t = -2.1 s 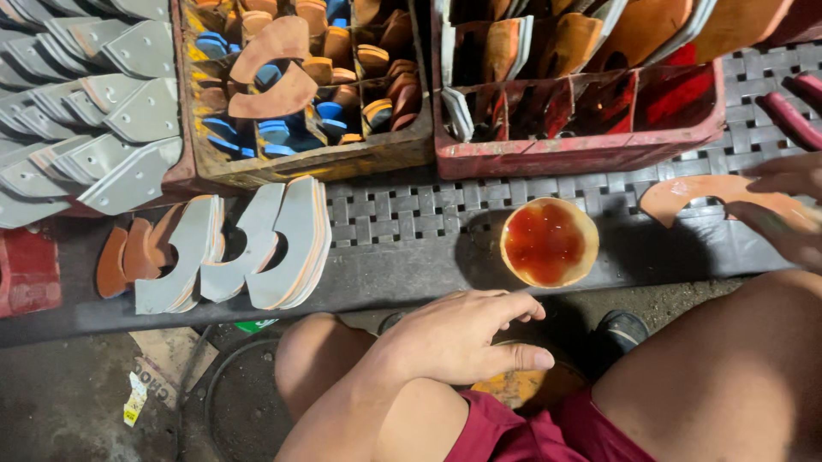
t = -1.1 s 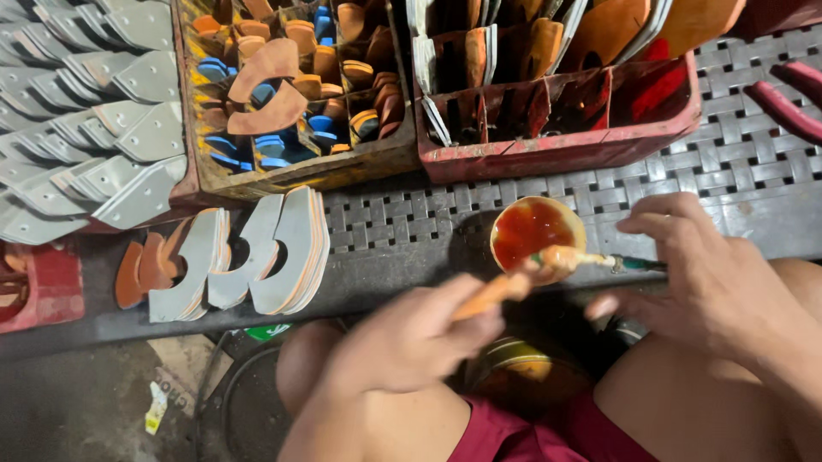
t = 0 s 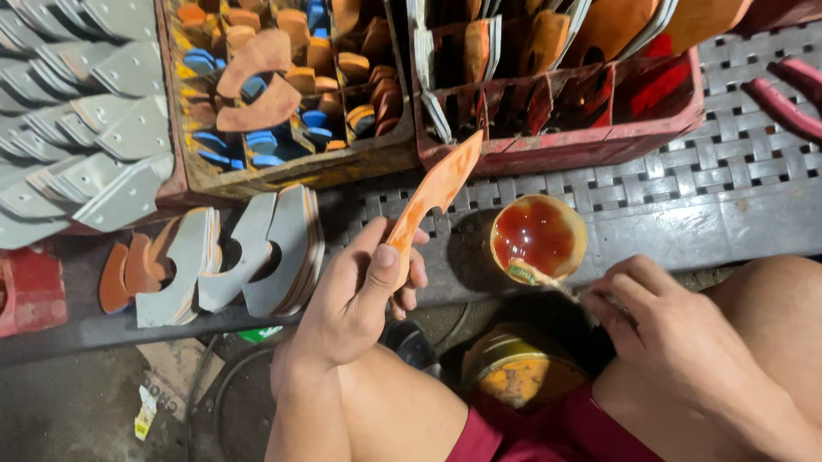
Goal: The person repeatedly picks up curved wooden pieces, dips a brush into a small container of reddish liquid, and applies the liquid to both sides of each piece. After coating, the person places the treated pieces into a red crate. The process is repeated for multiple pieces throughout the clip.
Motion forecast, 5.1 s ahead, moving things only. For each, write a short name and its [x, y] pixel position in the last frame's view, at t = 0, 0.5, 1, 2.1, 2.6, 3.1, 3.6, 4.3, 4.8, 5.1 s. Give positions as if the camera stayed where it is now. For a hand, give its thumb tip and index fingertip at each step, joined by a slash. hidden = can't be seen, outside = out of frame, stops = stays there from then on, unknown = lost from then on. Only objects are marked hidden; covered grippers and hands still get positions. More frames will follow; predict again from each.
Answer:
curved orange wooden piece: [428, 199] [442, 184] [496, 191] [488, 195] [479, 194] [501, 208] [492, 211] [473, 202] [489, 199] [517, 218]
green and white toothbrush: [555, 285] [584, 346] [566, 216] [633, 140] [564, 203] [498, 271] [527, 231] [551, 199] [647, 135] [630, 199]
left hand: [388, 244]/[424, 243] [385, 231]/[429, 227] [473, 247]/[477, 254] [459, 255]/[464, 263] [450, 251]/[457, 261] [410, 294]/[475, 254] [400, 292]/[470, 257] [396, 274]/[452, 256] [427, 258]/[454, 258] [503, 291]/[476, 242]
right hand: [595, 309]/[601, 293] [628, 342]/[618, 339] [595, 242]/[600, 221] [636, 184]/[648, 167] [594, 233]/[593, 214] [552, 277]/[534, 250] [568, 263]/[553, 234] [542, 234]/[557, 212] [656, 173]/[677, 161] [666, 222]/[669, 194]

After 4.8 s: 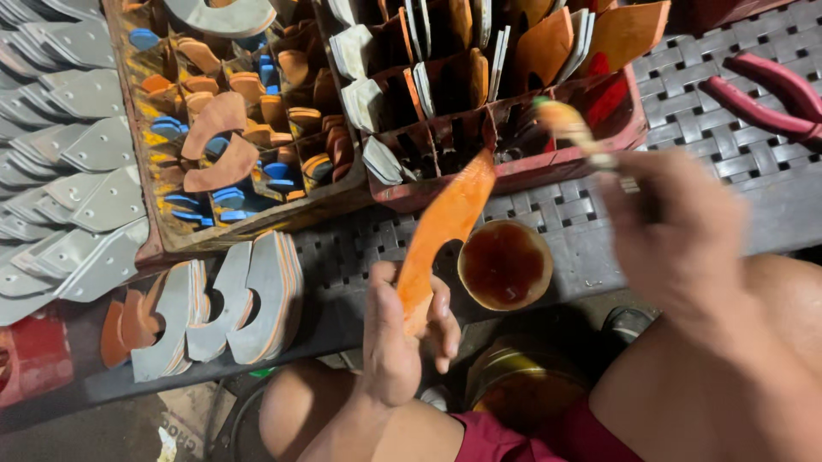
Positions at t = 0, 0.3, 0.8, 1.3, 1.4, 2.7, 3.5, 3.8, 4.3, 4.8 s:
curved orange wooden piece: [443, 227] [475, 241] [496, 250] [514, 261] [508, 251] [484, 240] [468, 253] [470, 248] [512, 272] [496, 259]
green and white toothbrush: [591, 148] [583, 211] [601, 184] [560, 246] [616, 170] [537, 276] [529, 251] [541, 250] [515, 372] [639, 248]
left hand: [383, 293]/[419, 286] [469, 313]/[438, 268] [477, 320]/[452, 285] [483, 321]/[461, 288] [483, 318]/[461, 285] [487, 325]/[433, 265] [485, 314]/[396, 250] [482, 315]/[392, 247] [471, 323]/[474, 268] [534, 348]/[490, 252]
right hand: [606, 184]/[623, 170] [620, 231]/[618, 204] [621, 213]/[620, 194] [613, 250]/[617, 239] [638, 201]/[653, 190] [566, 284]/[556, 261] [557, 273]/[557, 254] [591, 297]/[578, 234] [551, 341]/[526, 311] [523, 313]/[537, 250]

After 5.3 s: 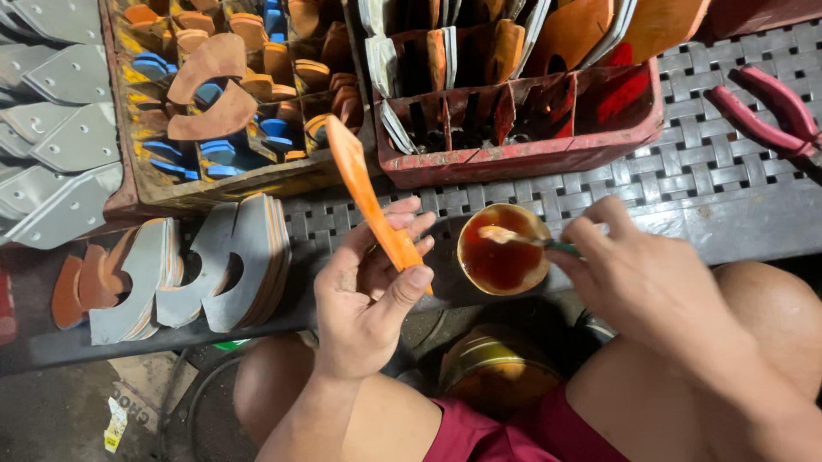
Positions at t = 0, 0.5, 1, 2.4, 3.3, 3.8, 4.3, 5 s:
curved orange wooden piece: [370, 203] [372, 198] [376, 195] [453, 223] [464, 229] [430, 215] [513, 280] [500, 287]
green and white toothbrush: [533, 241] [626, 226] [521, 309] [539, 254] [625, 278] [588, 307] [585, 243] [569, 239]
small round cup of reddish liquid: [503, 249] [503, 249] [503, 249] [501, 225] [518, 209] stops
left hand: [424, 274]/[404, 220] [421, 271]/[405, 220] [420, 268]/[405, 219] [474, 288]/[464, 261] [483, 291]/[468, 266] [454, 297]/[450, 254] [503, 320]/[535, 295] [493, 343]/[526, 314]
right hand: [557, 260]/[580, 240] [613, 246]/[651, 221] [554, 339]/[557, 317] [567, 277]/[557, 259] [649, 304]/[619, 280] [638, 312]/[616, 292] [621, 272]/[620, 240] [583, 242]/[583, 217]

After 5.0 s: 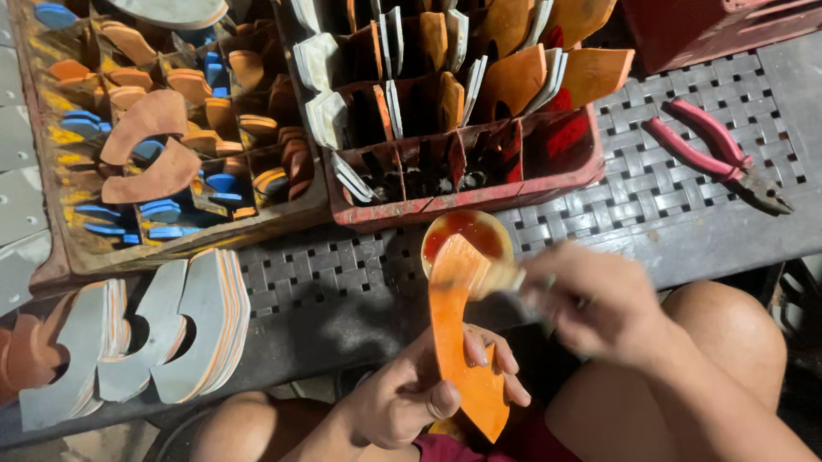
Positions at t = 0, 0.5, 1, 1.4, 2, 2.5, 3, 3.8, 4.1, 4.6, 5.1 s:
curved orange wooden piece: [452, 334] [438, 323] [457, 291] [443, 285] [455, 295] [459, 291] [430, 279] [441, 265] [437, 159] [409, 148] [397, 166]
green and white toothbrush: [514, 278] [524, 220] [546, 242] [492, 290] [502, 281] [590, 196] [581, 392] [515, 446] [495, 257] [395, 178] [513, 212]
left hand: [449, 395]/[480, 357] [444, 390]/[468, 345] [446, 341]/[431, 295] [418, 328]/[411, 285] [416, 328]/[420, 289] [425, 330]/[423, 291] [436, 325]/[449, 295] [386, 350]/[458, 284] [433, 357]/[493, 329] [469, 379]/[496, 346] [299, 338]/[276, 323]
right hand: [527, 280]/[524, 258] [536, 258]/[535, 233] [575, 248]/[574, 225] [540, 297]/[525, 283] [548, 285]/[541, 275] [573, 262]/[593, 196] [523, 392]/[513, 304] [486, 348]/[479, 328] [454, 227]/[467, 175] [411, 188]/[402, 134] [478, 242]/[524, 139]

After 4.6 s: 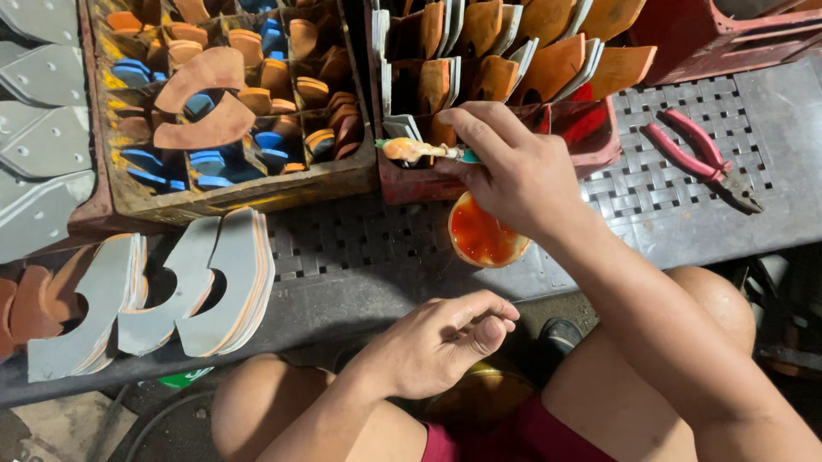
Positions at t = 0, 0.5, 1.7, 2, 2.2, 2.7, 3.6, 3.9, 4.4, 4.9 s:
curved orange wooden piece: [443, 131] [429, 146] stops
green and white toothbrush: [434, 151] [538, 189] [609, 187] [577, 230] [594, 235] [618, 229] [650, 227] [739, 256] [660, 219] [557, 214]
bunch of curved grey pieces: [235, 280] [235, 280] [200, 269] [445, 284] [496, 286] [555, 274] [505, 268] [516, 271] [516, 274] [493, 254]
curved orange wooden piece: hidden hidden hidden [419, 276] [472, 266] [543, 303] [549, 306] [603, 372] [570, 324] [494, 282]
left hand: [501, 327]/[511, 318] [322, 303]/[299, 289] [188, 323]/[173, 290] [367, 336]/[370, 314] [452, 313]/[456, 304] [511, 316]/[504, 290] [469, 301]/[468, 300] [464, 305]/[469, 304] [468, 309]/[471, 306] [468, 303]/[460, 290]
right hand: [446, 165]/[448, 110] [499, 221]/[558, 119] [561, 213]/[581, 157] [536, 286]/[532, 252] [548, 272]/[543, 265] [606, 266]/[556, 248] [599, 286]/[605, 276] [684, 333]/[679, 322] [631, 283]/[629, 279] [539, 251]/[534, 245]

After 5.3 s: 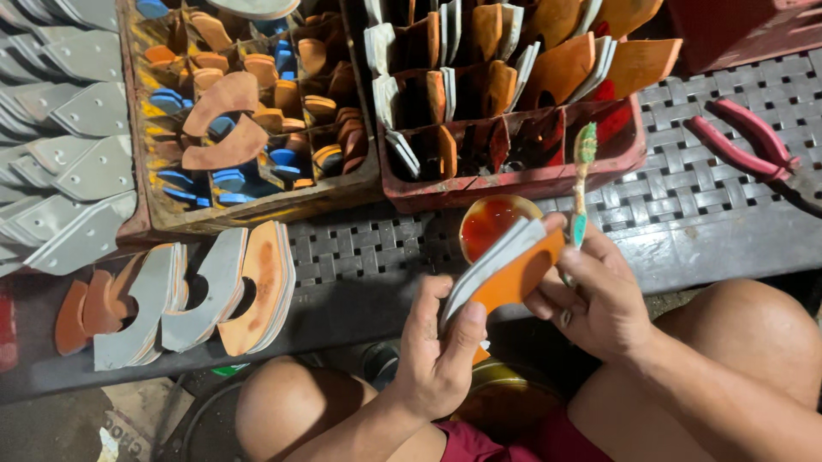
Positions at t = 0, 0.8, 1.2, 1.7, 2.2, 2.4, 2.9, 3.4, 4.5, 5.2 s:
green and white toothbrush: [579, 193] [590, 205] [677, 166] [752, 197] outside outside outside outside outside outside
bunch of curved grey pieces: [492, 263] [499, 268] [538, 240] [459, 186] [347, 146] [635, 171] [818, 237] [799, 255] [756, 277] [795, 280]
curved orange wooden piece: [511, 280] [523, 287] [547, 273] [472, 238] [380, 211] [651, 219] outside [816, 290] hidden [756, 263]
left hand: [481, 310]/[473, 302] [484, 310]/[475, 304] [476, 312]/[469, 307] [392, 294]/[392, 276] [318, 298]/[322, 267] [565, 288]/[560, 273] [735, 323]/[723, 304] [776, 322]/[740, 315] [748, 323]/[728, 291] [712, 300]/[682, 297]
right hand: [572, 254]/[549, 237] [553, 265]/[544, 248] [603, 246]/[616, 230] [715, 222]/[711, 168] outside [754, 307]/[760, 260] outside outside/[807, 305] [790, 284]/[751, 306] outside

